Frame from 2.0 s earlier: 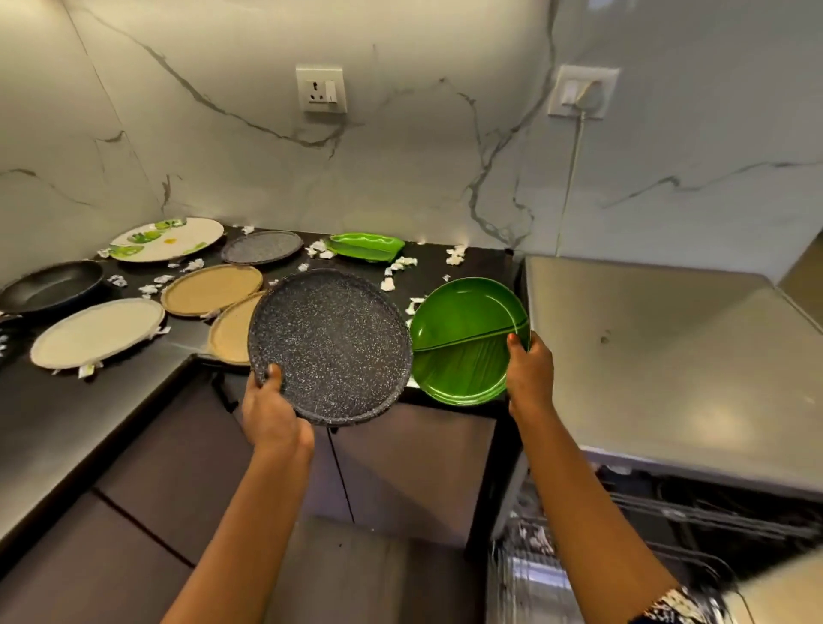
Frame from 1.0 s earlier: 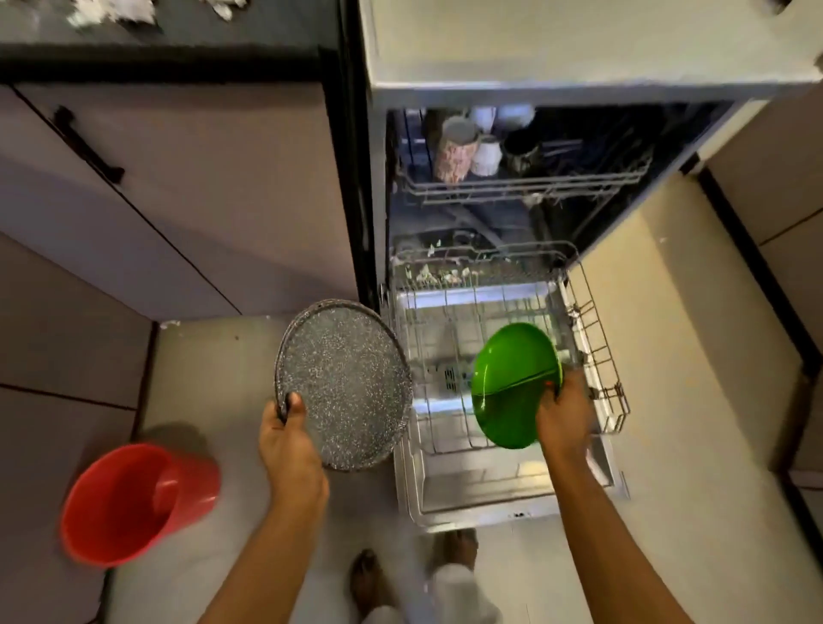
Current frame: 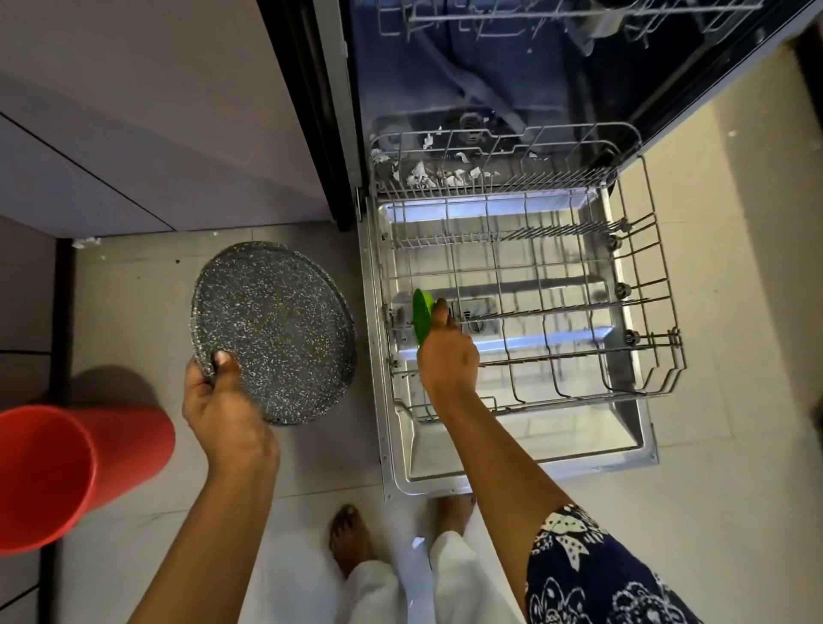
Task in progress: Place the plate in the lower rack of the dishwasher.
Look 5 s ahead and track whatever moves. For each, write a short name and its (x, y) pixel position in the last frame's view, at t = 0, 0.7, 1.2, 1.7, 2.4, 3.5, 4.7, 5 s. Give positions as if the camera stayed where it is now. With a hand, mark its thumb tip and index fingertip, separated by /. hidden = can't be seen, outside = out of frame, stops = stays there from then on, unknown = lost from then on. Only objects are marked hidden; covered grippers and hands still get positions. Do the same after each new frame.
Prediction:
dark gray speckled plate: (274, 333) (248, 349) (233, 347) (248, 365) (243, 359) (352, 363) (522, 343) (521, 345)
round green plate: (423, 329) (424, 321) (403, 346) (401, 317) (404, 342) hidden (421, 354) (431, 350)
left hand: (221, 351)/(221, 339) (196, 370)/(197, 356) (186, 365)/(178, 354) (197, 388)/(196, 372) (194, 385)/(187, 367) (284, 373)/(287, 355) (391, 370)/(392, 359) (412, 368)/(411, 361)
right hand: (433, 342)/(450, 297) (432, 329)/(446, 295) (368, 326)/(413, 294) (406, 339)/(420, 293) (394, 355)/(409, 307) (424, 368)/(412, 363) (545, 361)/(553, 348) (542, 363)/(549, 349)

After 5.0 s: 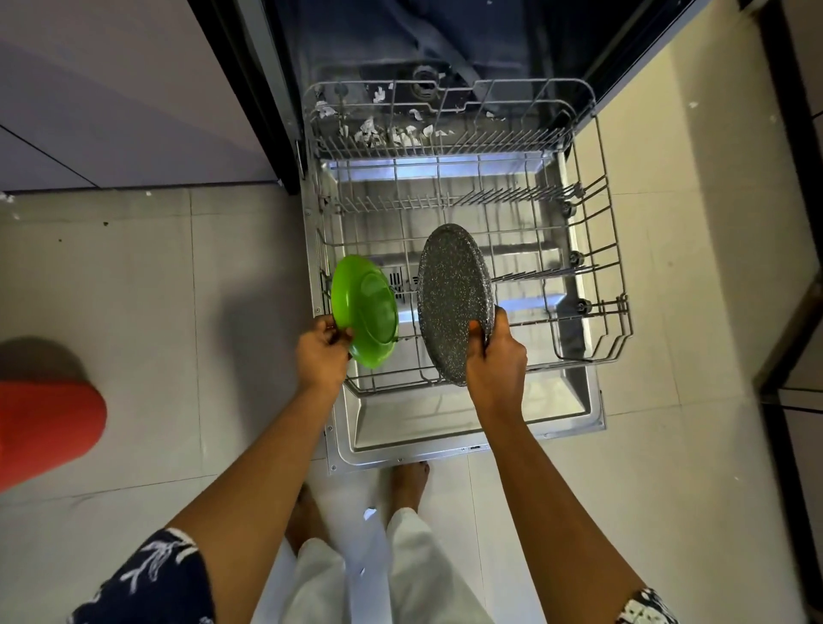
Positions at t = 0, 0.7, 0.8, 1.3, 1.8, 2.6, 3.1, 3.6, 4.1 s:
dark gray speckled plate: (455, 302) (390, 280) (390, 282) (385, 291) (386, 297) hidden hidden hidden hidden
left hand: (347, 331)/(346, 323) (324, 354)/(315, 326) (323, 362)/(317, 333) (323, 369)/(326, 328) (334, 325)/(331, 296) (118, 158)/(113, 107) unknown
right hand: (475, 320)/(486, 307) (400, 318)/(414, 267) (400, 315)/(410, 266) (403, 355)/(406, 302) (405, 338)/(414, 309) (275, 188)/(239, 144) unknown

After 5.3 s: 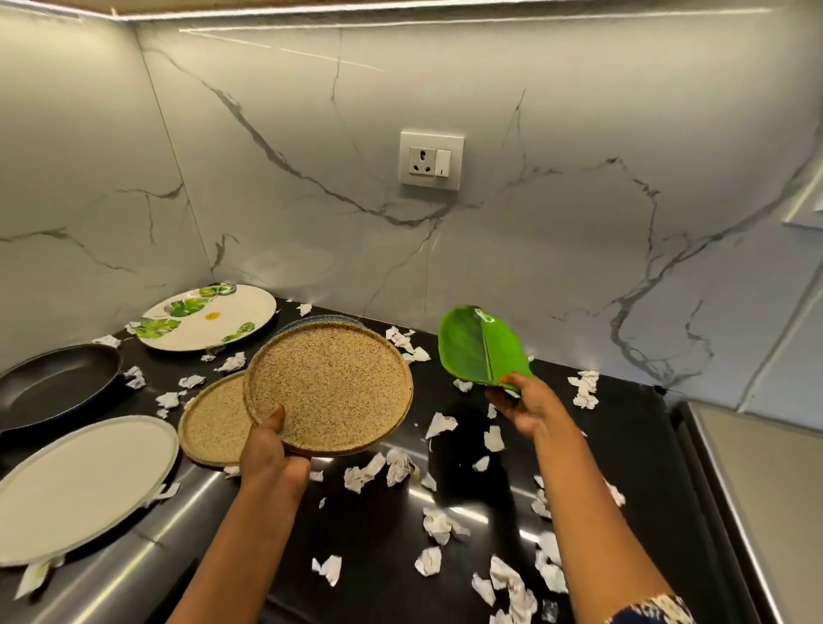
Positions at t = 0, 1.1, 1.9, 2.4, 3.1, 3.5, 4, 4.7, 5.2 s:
tan speckled plate: (328, 387) outside outside outside outside outside outside outside outside
green leaf-shaped tray: (484, 347) outside outside outside outside outside outside outside outside
left hand: (293, 405)/(291, 401) outside outside outside outside outside outside outside outside

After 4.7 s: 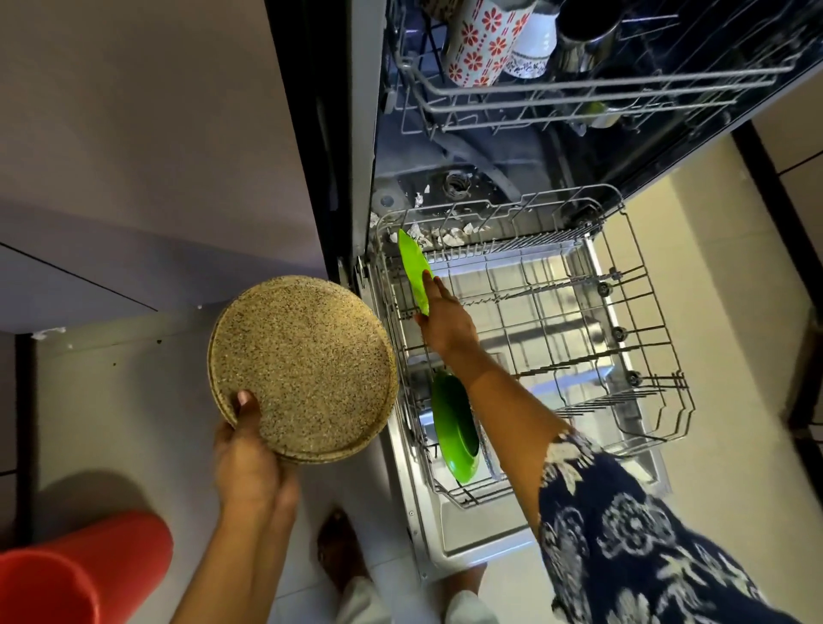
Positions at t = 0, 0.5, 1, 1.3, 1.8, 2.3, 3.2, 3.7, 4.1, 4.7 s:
tan speckled plate: (302, 368) (470, 412) (647, 415) (596, 417) (587, 416) (574, 402) (557, 412) (613, 472) stops
left hand: (249, 389)/(253, 375) (398, 419)/(396, 401) (515, 465)/(465, 424) (488, 459)/(457, 419) (490, 460)/(465, 412) (490, 460)/(469, 413) (494, 462)/(475, 414) (518, 472)/(485, 417) unknown
right hand: (423, 313)/(429, 268) (537, 403)/(527, 386) (674, 421)/(670, 396) (610, 424)/(604, 402) (601, 420)/(598, 394) (592, 401)/(590, 383) (577, 391)/(572, 374) (612, 428)/(609, 375) unknown

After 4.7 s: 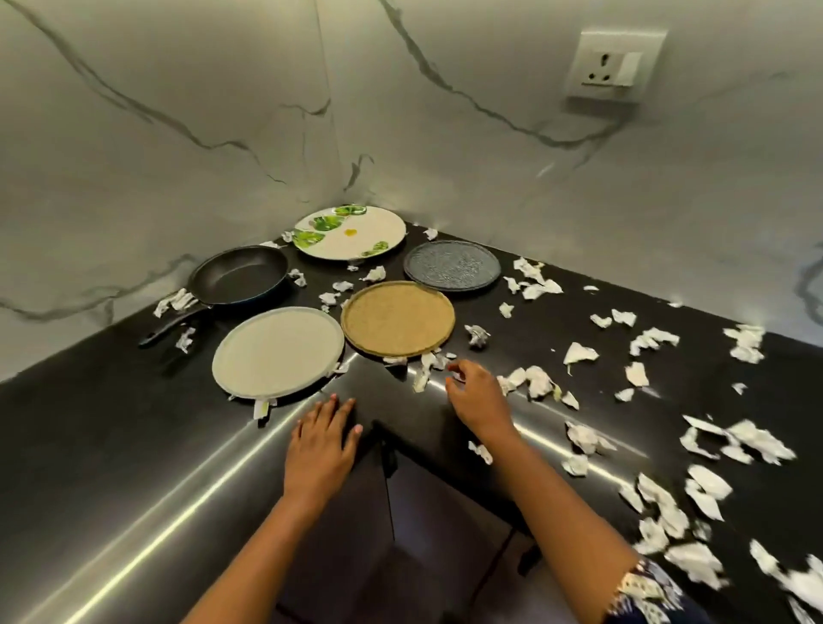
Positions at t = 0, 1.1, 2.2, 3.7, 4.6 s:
tan speckled plate: (397, 319) (401, 322) (337, 282) outside outside
small gray speckled plate: (451, 265) (451, 265) (450, 259) outside outside
left hand: (360, 424)/(348, 398) (366, 312)/(352, 300) (297, 276)/(307, 283) outside outside
right hand: (449, 379)/(447, 368) (444, 309)/(459, 301) (457, 273)/(461, 275) unknown

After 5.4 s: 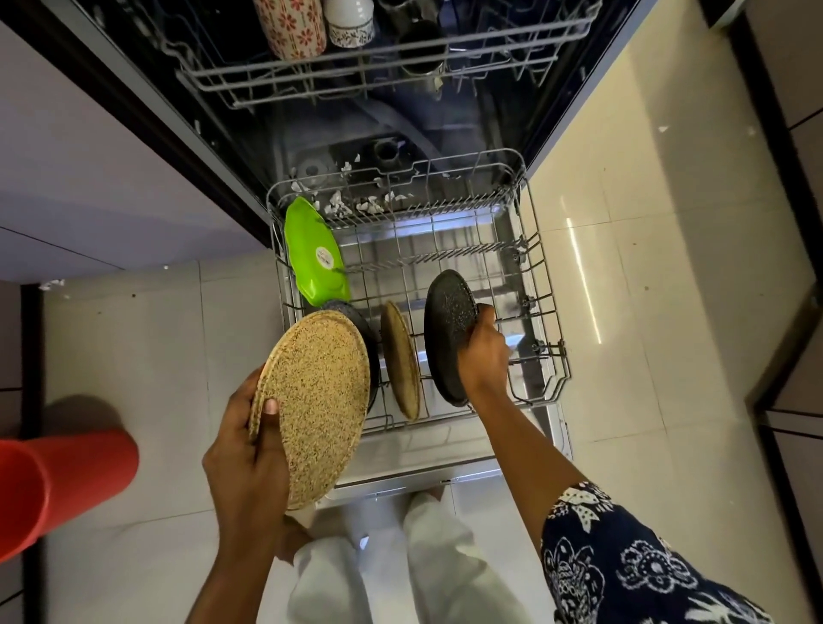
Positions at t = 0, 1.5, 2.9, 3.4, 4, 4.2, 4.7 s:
tan speckled plate: (310, 407) (304, 396) (573, 360) (522, 337) (486, 343) (475, 342) (474, 347)
small gray speckled plate: (451, 337) (436, 344) (436, 354) stops
left hand: (271, 398)/(266, 366) (261, 391)/(251, 362) (425, 384)/(405, 343) stops
right hand: (475, 330)/(476, 318) (464, 342)/(464, 323) (631, 368)/(629, 367) (556, 334)/(561, 321) (507, 337)/(510, 312) (494, 334)/(494, 316) (486, 337)/(497, 316)

